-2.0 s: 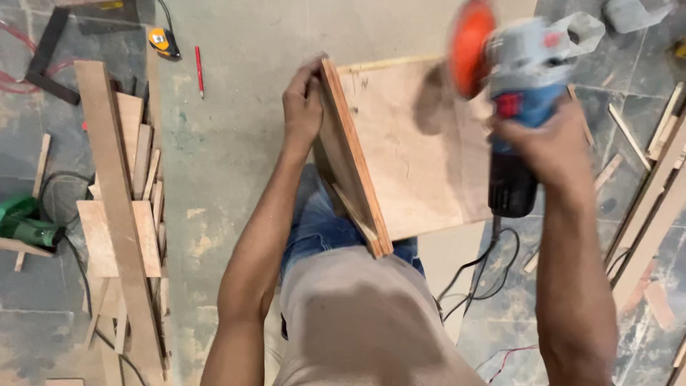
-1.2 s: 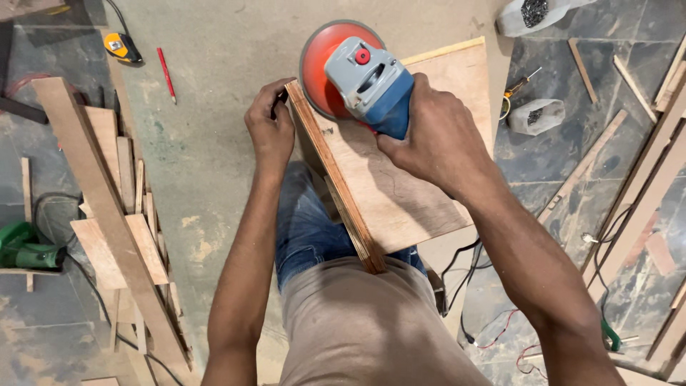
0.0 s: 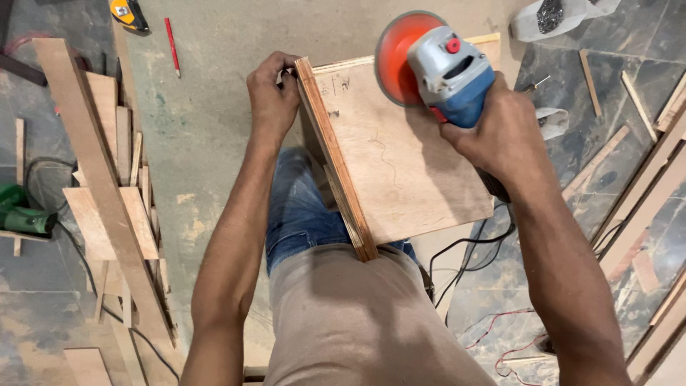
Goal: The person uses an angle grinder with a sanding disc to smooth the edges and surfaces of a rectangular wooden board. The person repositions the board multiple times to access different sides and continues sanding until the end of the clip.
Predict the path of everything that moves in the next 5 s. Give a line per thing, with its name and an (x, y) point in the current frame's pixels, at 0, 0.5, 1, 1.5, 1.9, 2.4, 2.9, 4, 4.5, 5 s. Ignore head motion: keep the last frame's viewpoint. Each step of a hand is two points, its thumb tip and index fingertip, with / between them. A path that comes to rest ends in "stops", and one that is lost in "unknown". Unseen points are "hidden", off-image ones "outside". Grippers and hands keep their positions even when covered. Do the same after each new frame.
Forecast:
blue angle grinder with orange sanding disc: (459, 91) (542, 89) (418, 147) (390, 150) (453, 138) (504, 125) (387, 111) (555, 103) (561, 105) (516, 101)
open plywood box: (399, 148) (392, 146) (366, 195) (380, 195) (375, 202) (371, 200) (382, 167) (364, 152) (362, 155) (371, 161)
left hand: (287, 75)/(300, 67) (275, 61)/(285, 49) (234, 110)/(242, 88) (258, 119)/(260, 84) (296, 122)/(266, 100) (268, 108)/(256, 85) (270, 80)/(269, 50) (277, 86)/(245, 57) (276, 82)/(239, 48) (283, 78)/(243, 46)
right hand: (450, 131)/(485, 92) (514, 111)/(555, 81) (413, 178)/(448, 137) (387, 192)/(423, 150) (440, 177)/(483, 142) (483, 155)/(519, 125) (382, 149)/(419, 111) (524, 124)/(563, 102) (527, 122)/(561, 106) (492, 139)/(534, 98)

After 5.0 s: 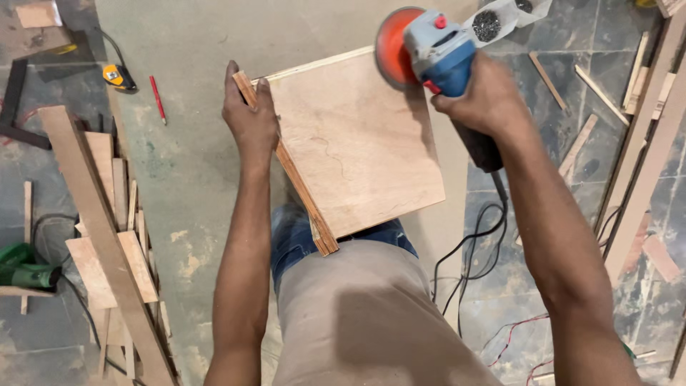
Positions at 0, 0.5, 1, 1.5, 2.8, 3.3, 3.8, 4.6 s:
blue angle grinder with orange sanding disc: (448, 71) (451, 71) (486, 87) (528, 161) (451, 89) (443, 81) (448, 78) (441, 78)
open plywood box: (345, 145) (340, 143) (331, 149) (345, 160) (270, 81) (263, 79) stops
left hand: (262, 81)/(231, 62) (256, 85)/(223, 65) (321, 88)/(304, 56) (433, 128)/(398, 73) (327, 79)/(317, 56) (303, 61)/(306, 48) unknown
right hand: (436, 104)/(463, 67) (440, 101)/(470, 62) (471, 109)/(491, 82) (511, 168)/(526, 157) (431, 96)/(455, 72) (420, 93)/(452, 61) (423, 86)/(457, 55) (417, 85)/(459, 49)

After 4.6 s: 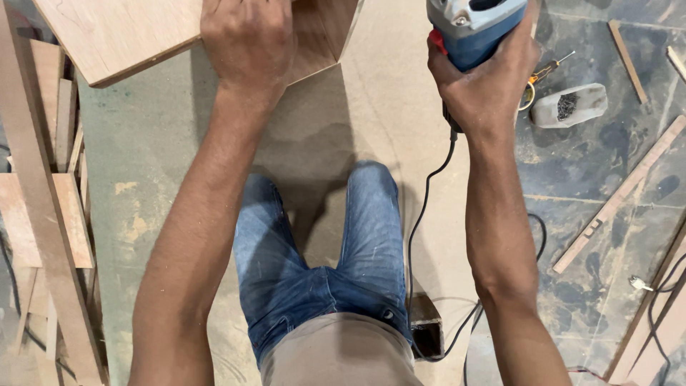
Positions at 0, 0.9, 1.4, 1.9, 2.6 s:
blue angle grinder with orange sanding disc: (472, 38) (502, 73) (523, 139) (379, 94) (371, 88)
open plywood box: (204, 17) (170, 47) (144, 69) (113, 39) (123, 58)
right hand: (434, 46)/outside (474, 77)/(504, 52) (527, 148)/(513, 112) (344, 121)/(372, 72) (336, 112)/(363, 63)

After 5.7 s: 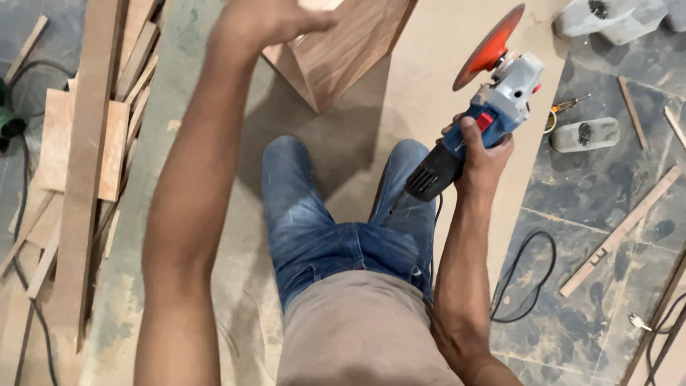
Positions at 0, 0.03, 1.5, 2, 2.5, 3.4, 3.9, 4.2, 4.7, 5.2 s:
blue angle grinder with orange sanding disc: (482, 120) (483, 117) (580, 222) (552, 248) (538, 199) (375, 124) (448, 132) (536, 160) (576, 158) (447, 89)
open plywood box: (337, 32) (337, 33) hidden (401, 69) (402, 70) (403, 73) (403, 73) (424, 74) (410, 80) (338, 83)
right hand: (465, 118)/(476, 109) (466, 117)/(476, 108) (572, 211)/(585, 203) (544, 243)/(551, 236) (534, 199)/(536, 193) (380, 149)/(392, 114) (432, 147)/(456, 134) (515, 162)/(544, 160) (581, 152)/(578, 154) (442, 102)/(434, 88)

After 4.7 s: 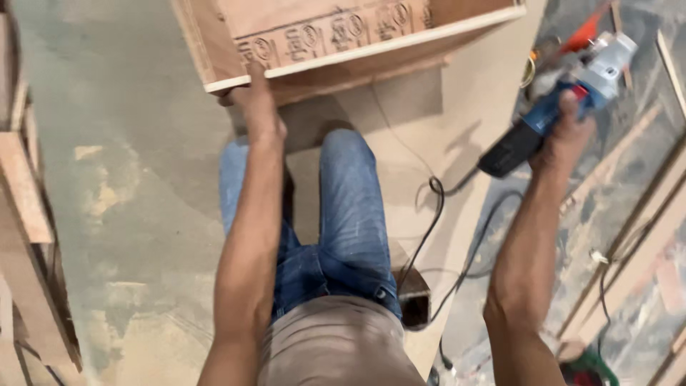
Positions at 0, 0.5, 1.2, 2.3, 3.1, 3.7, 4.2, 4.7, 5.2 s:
blue angle grinder with orange sanding disc: (560, 99) (393, 29) (247, 20) (369, 92) (436, 124) (397, 109) (287, 36) (335, 67) (411, 100)
open plywood box: (332, 27) (240, 47) (247, 17) (288, 28) (335, 39) (314, 26) (306, 32) (309, 27) (303, 22)
left hand: (256, 64)/(233, 64) (185, 25)/(159, 7) (227, 73)/(216, 55) (243, 64)/(226, 38) (275, 77)/(258, 49) (267, 82)/(257, 56) (274, 91)/(267, 73) (267, 84)/(260, 63) (236, 29)/(199, 19)
right hand: (567, 95)/(564, 90) (386, 52)/(377, 21) (228, 24)/(251, 10) (353, 97)/(366, 93) (427, 129)/(429, 128) (386, 113)/(394, 114) (274, 39)/(287, 42) (323, 73)/(337, 73) (399, 100)/(405, 100)

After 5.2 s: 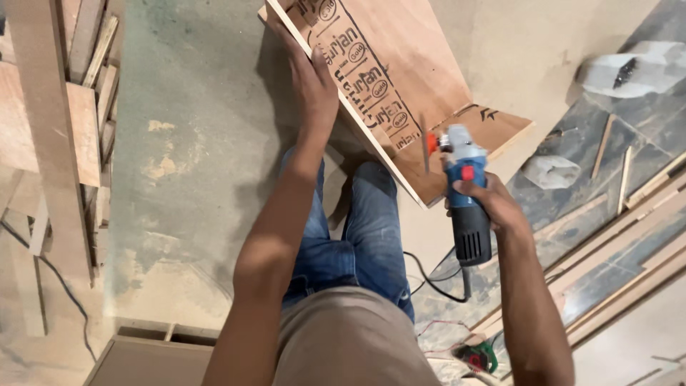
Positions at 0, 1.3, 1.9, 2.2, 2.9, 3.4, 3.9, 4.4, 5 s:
blue angle grinder with orange sanding disc: (464, 184) (529, 173) (519, 167) (508, 167) (552, 239) (482, 306) (498, 275) (413, 46) (360, 13)
open plywood box: (397, 80) (413, 66) (406, 60) (412, 60) (411, 98) (399, 106) (401, 107) (381, 96) (386, 69)
left hand: (320, 52)/(282, 28) (348, 85)/(361, 79) outside outside (260, 73)/(260, 56) (304, 108)/(264, 87) (325, 87)/(255, 87) (333, 86)/(264, 59) (348, 111)/(327, 85)
right hand: (457, 185)/(455, 177) (524, 174)/(520, 153) (511, 171)/(511, 151) (499, 171)/(502, 153) (541, 246)/(554, 219) (491, 319)/(487, 288) (507, 289)/(512, 249) (395, 83)/(418, 27) (363, 46)/outside

